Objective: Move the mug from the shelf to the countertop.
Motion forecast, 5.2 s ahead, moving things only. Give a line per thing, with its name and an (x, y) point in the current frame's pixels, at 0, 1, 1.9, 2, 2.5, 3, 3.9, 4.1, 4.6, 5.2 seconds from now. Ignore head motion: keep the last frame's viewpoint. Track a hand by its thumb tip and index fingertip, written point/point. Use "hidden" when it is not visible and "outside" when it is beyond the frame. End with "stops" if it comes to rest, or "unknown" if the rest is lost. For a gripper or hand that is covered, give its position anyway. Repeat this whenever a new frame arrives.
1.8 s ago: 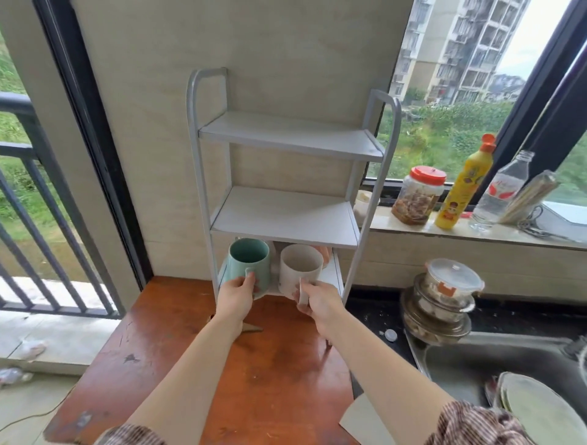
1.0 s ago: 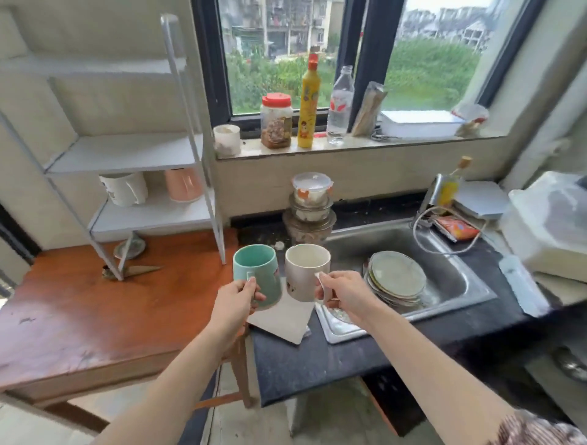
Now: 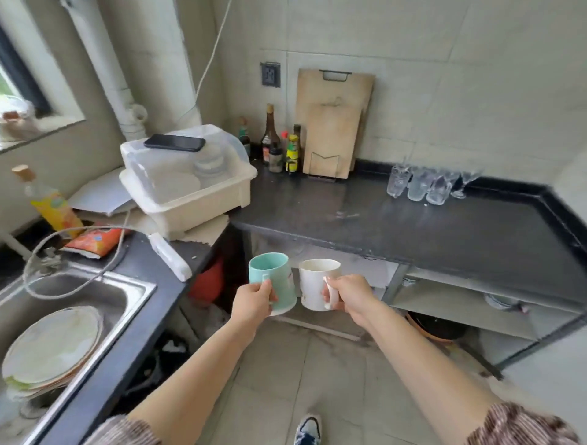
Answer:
mint green mug: (272, 281) (394, 200) (401, 201) stops
white mug with smooth handle: (319, 283) (426, 210) stops
left hand: (267, 279)/(276, 298) (395, 200)/(399, 205) (403, 206)/(402, 215) (402, 206)/(402, 214) (400, 204)/(398, 208) (356, 205)/(355, 209) outside outside unknown
right hand: (328, 281)/(324, 286) (435, 209)/(430, 214) (435, 212)/(430, 215) (435, 212)/(430, 215) (438, 209)/(439, 213) (377, 208)/(379, 207) outside/(53, 431) outside unknown

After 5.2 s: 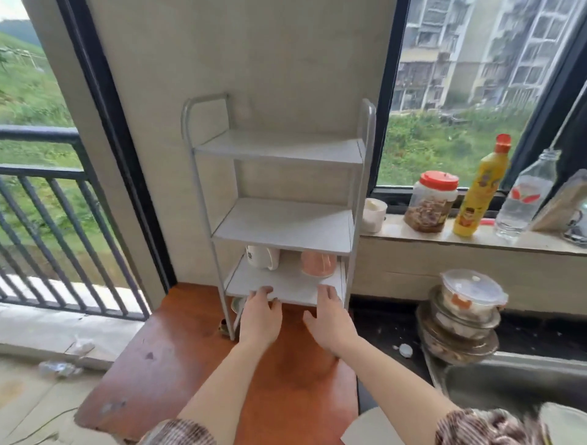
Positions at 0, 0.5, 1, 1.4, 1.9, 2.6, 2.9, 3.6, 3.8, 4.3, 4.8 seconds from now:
white mug with wavy handle: (262, 257) (261, 260) (259, 260) (256, 267) (262, 289) outside outside hidden hidden hidden hidden
salmon pink mug: (318, 263) (314, 267) (312, 270) (312, 282) (317, 306) outside outside hidden hidden hidden hidden
left hand: (274, 298)/(271, 288) (278, 263)/(277, 260) (266, 264)/(269, 272) (250, 260)/(253, 287) (254, 286)/(252, 299) outside outside unknown
right hand: (306, 309)/(316, 285) (299, 264)/(311, 257) (308, 273)/(305, 279) (315, 275)/(315, 298) (324, 301)/(324, 314) outside unknown

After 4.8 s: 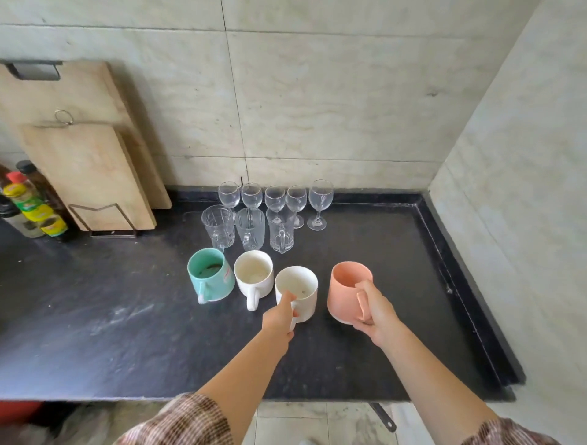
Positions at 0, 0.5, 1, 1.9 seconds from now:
white mug with wavy handle: (296, 292) (294, 271) stops
salmon pink mug: (349, 292) (340, 269) (339, 271) (337, 277)
left hand: (288, 291)/(292, 306) (296, 279)/(298, 291) (298, 281)/(305, 294) (297, 292)/(302, 301)
right hand: (355, 286)/(359, 291) (343, 270)/(347, 273) (342, 278)/(348, 277) (341, 283)/(348, 284)

